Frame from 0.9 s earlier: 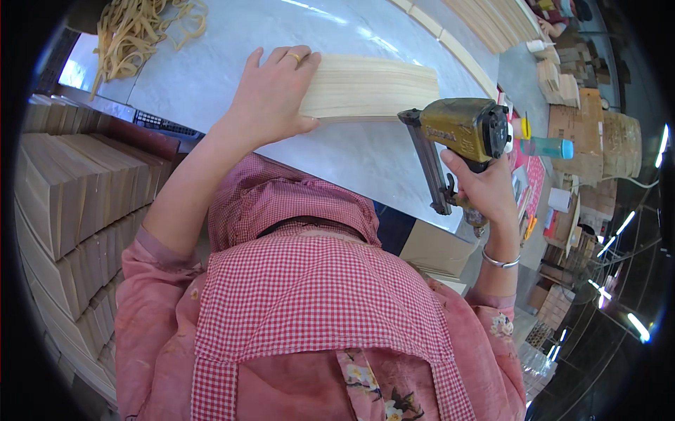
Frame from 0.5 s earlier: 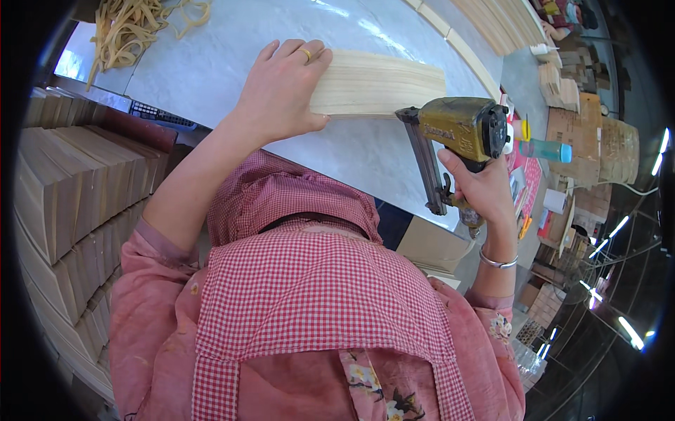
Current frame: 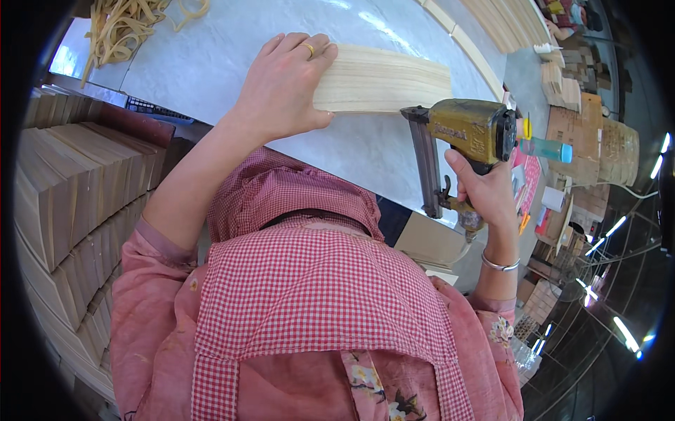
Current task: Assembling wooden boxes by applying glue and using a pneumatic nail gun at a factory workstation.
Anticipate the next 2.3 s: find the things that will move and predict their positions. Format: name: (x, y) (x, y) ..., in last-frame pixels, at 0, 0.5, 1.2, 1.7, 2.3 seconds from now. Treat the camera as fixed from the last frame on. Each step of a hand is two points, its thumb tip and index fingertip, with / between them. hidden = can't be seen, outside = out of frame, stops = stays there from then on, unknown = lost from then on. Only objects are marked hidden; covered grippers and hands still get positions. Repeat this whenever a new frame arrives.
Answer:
gold and black pneumatic nail gun: (462, 133) (450, 136) (397, 129) (389, 95) (383, 83)
light wooden box: (374, 81) (364, 77) (363, 72) (343, 64) (344, 60)
left hand: (322, 100)/(331, 50) (305, 115)/(315, 47) (312, 117)/(320, 43) (315, 114)/(299, 35) (312, 115)/(297, 38)
right hand: (447, 154)/(457, 155) (431, 162)/(442, 157) (376, 163)/(393, 145) (369, 131)/(388, 112) (373, 119)/(390, 99)

